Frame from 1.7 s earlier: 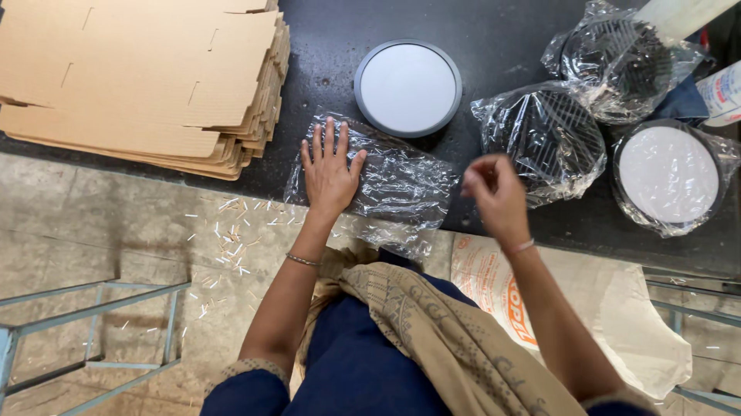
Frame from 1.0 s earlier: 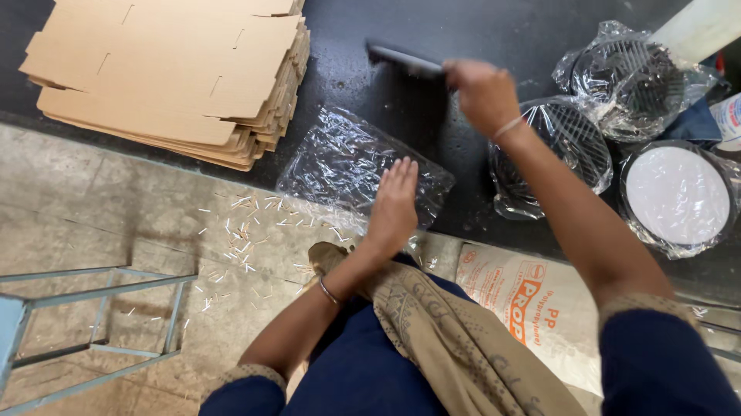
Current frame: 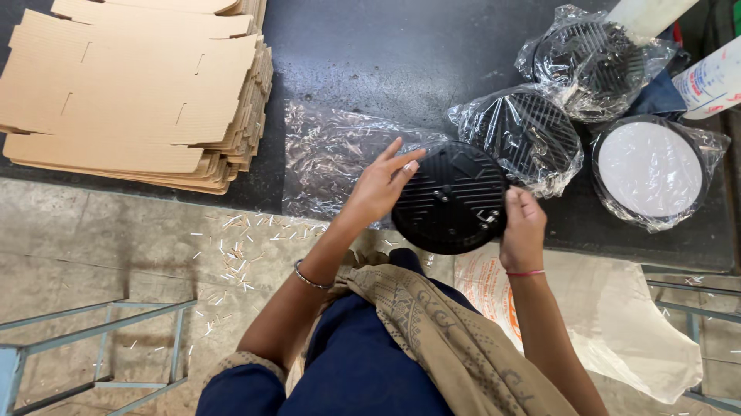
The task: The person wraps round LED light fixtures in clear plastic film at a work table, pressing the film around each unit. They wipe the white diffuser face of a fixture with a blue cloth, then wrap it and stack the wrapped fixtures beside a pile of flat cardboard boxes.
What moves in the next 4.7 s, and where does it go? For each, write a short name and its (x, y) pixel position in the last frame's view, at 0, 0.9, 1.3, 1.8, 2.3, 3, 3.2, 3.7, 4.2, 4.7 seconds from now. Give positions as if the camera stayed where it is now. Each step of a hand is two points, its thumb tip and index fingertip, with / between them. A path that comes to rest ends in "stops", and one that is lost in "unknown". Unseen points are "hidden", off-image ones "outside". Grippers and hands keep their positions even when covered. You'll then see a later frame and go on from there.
round black LED fixture with white face: (452, 198) (434, 187) (420, 169) (404, 180) (398, 170) (394, 124) (390, 127) (383, 103) (384, 101) (390, 95)
clear plastic bag: (353, 162) (385, 101) (342, 112) (330, 134) (383, 123) (390, 105) (391, 108) (380, 117) (379, 113) (386, 112)
left hand: (413, 167)/(421, 153) (398, 164)/(407, 153) (398, 166)/(403, 161) (424, 156)/(411, 134) (452, 167)/(454, 164) (380, 161)/(353, 124) (349, 155)/(342, 136) (342, 169)/(339, 153) (339, 177)/(338, 157) (329, 186)/(328, 162)
right hand: (512, 191)/(499, 186) (484, 187)/(476, 184) (465, 179)/(459, 173) (454, 179)/(446, 174) (457, 177)/(447, 172) (432, 172)/(437, 167) (423, 177)/(423, 163) (400, 163)/(407, 147) (365, 148)/(367, 112) (372, 157)/(380, 128)

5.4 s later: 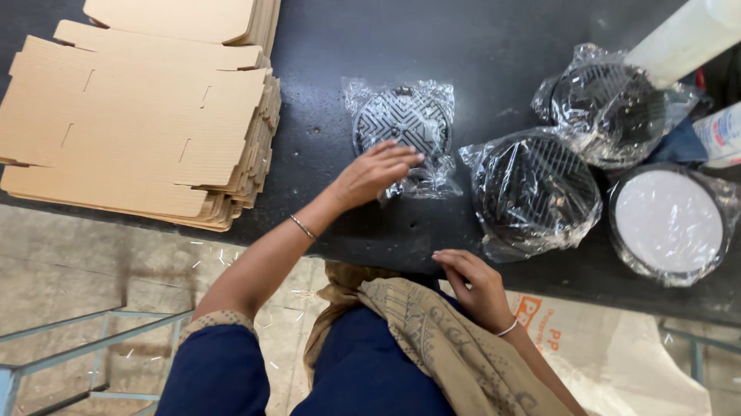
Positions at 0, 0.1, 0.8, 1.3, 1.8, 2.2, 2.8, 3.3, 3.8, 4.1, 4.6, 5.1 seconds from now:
round black LED fixture with white face: (402, 127) (402, 130) (404, 219) (415, 227) (415, 226) (412, 230) (422, 239) (437, 245) (390, 232) (402, 234) (437, 248) (418, 240)
clear plastic bag: (403, 136) (403, 137) (421, 192) (434, 214) (434, 213) (428, 214) (437, 228) (448, 233) (385, 217) (395, 218) (441, 242) (425, 232)
left hand: (401, 172)/(412, 166) (402, 169)/(417, 155) (393, 146)/(387, 151) (405, 146)/(406, 153) (397, 169)/(407, 159) (389, 164)/(394, 167) (391, 179)/(393, 171) (427, 198)/(419, 166) (386, 175)/(389, 165) (390, 232)/(384, 192) (460, 209)/(426, 175) (404, 185)/(393, 176)
right hand: (445, 267)/(438, 257) (453, 259)/(445, 248) (435, 172)/(421, 179) (432, 191)/(421, 182) (436, 195)/(419, 178) (419, 195)/(409, 183) (431, 201)/(413, 186) (438, 211)/(420, 192) (397, 197)/(389, 182) (406, 196)/(393, 176) (427, 204)/(408, 183) (419, 196)/(405, 180)

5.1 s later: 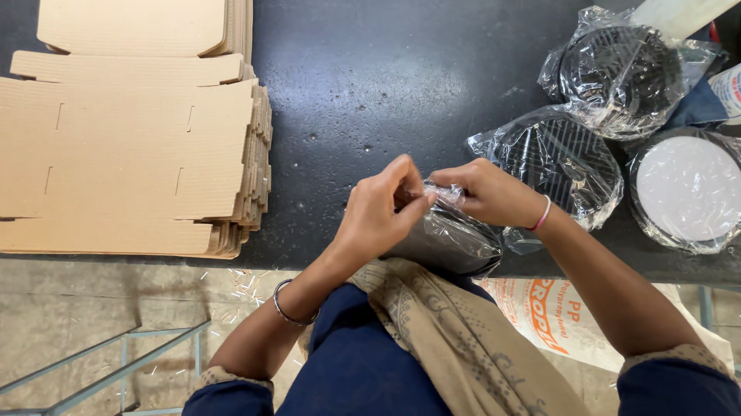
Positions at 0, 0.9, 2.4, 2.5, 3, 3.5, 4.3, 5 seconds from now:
round black LED fixture with white face: (442, 238) (441, 238) (701, 183) (707, 183) (688, 184) stops
clear plastic bag: (446, 226) (444, 228) (702, 179) (708, 180) (689, 183) stops
round black LED fixture with white face: hidden hidden outside outside outside outside outside (419, 173)
round black LED fixture with white face: hidden hidden hidden hidden hidden outside (354, 11) (361, 116)
left hand: (434, 196)/(421, 188) (413, 214)/(411, 201) (364, 183)/(372, 182) (364, 188)/(371, 187) (332, 191)/(331, 189) (319, 204)/(311, 196) (319, 204)/(314, 196) (348, 156)/(328, 127)
right hand: (444, 199)/(426, 184) (436, 203)/(421, 191) (659, 222)/(673, 179) (648, 228)/(676, 190) (481, 159)/(479, 135) outside outside (473, 199)/(466, 187)

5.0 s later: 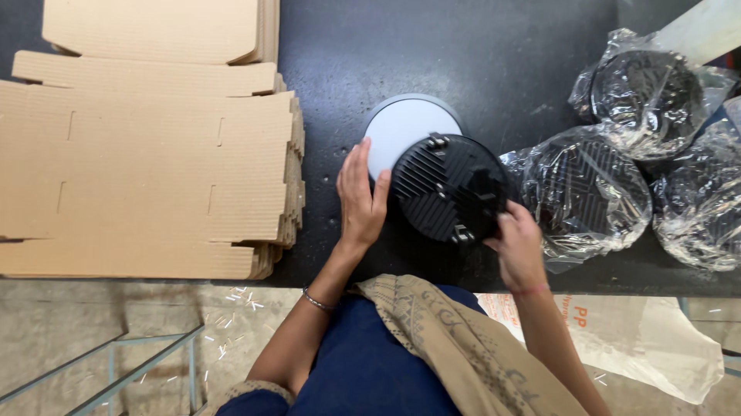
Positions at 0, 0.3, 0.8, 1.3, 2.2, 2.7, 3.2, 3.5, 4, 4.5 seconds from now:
round black LED fixture with white face: (449, 188) (507, 225) (453, 221) (466, 216) stops
round black LED fixture with white face: (409, 136) (413, 149) (404, 89) (402, 111) (426, 109) stops
blue cloth: (727, 122) (727, 122) (727, 122) (727, 122) (727, 122) (733, 98) (712, 140) (692, 140) outside outside
left hand: (386, 174)/(364, 142) (370, 156)/(360, 149) (365, 112)/(353, 106) (337, 128)/(328, 118) (303, 190)/(287, 182) (369, 180)/(359, 169) (702, 174)/(680, 126) (654, 156)/(642, 135) (605, 162)/(603, 134) (473, 171)/(503, 162)
right hand: (504, 215)/(495, 202) (579, 238)/(576, 225) (449, 291)/(436, 271) (508, 278)/(508, 261) outside (716, 116)/outside (681, 172)/(705, 151) (675, 176)/(690, 152) outside outside

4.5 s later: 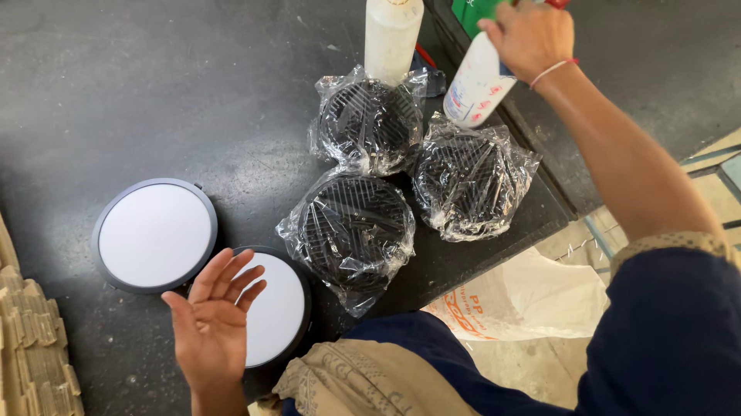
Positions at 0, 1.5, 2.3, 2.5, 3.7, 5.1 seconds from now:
blue cloth: (507, 67) hidden (154, 248) (114, 230) (157, 266) (134, 260)
white bottle with printed label: (482, 79) hidden hidden hidden (419, 174) (419, 174)
left hand: (163, 297)/(228, 256) (163, 299)/(145, 295) (179, 262)/(147, 243) (182, 263)/(151, 245) (164, 260)/(139, 243) (147, 267)/(145, 248)

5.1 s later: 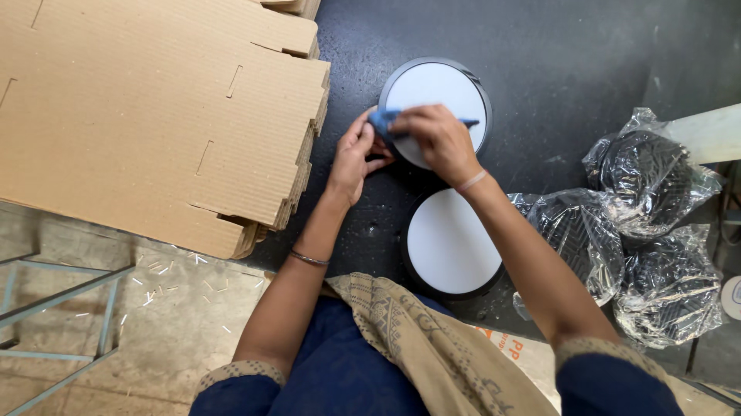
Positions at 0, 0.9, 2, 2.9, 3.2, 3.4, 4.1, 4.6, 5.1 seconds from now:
round black LED fixture with white face: (453, 242) (453, 242) (454, 244) (433, 204) stops
round black LED fixture with white face: (434, 113) (437, 111) (448, 93) stops
blue cloth: (388, 121) (416, 55) (513, 267) (393, 159) (408, 145) (429, 141) (378, 165) (464, 218) (480, 205)
left hand: (376, 130)/(377, 109) (395, 137)/(376, 103) (403, 240)/(399, 228) (391, 224)/(386, 177) (392, 223)/(387, 176) (392, 224)/(387, 178) (385, 213)/(385, 180) (393, 217)/(387, 176) (393, 219)/(387, 178)
right hand: (418, 131)/(398, 127) (436, 80)/(422, 66) (517, 270)/(520, 251) (421, 183)/(408, 158) (422, 179)/(410, 153) (423, 170)/(412, 150) (398, 191)/(386, 176) (475, 240)/(462, 227) (466, 236)/(457, 217)

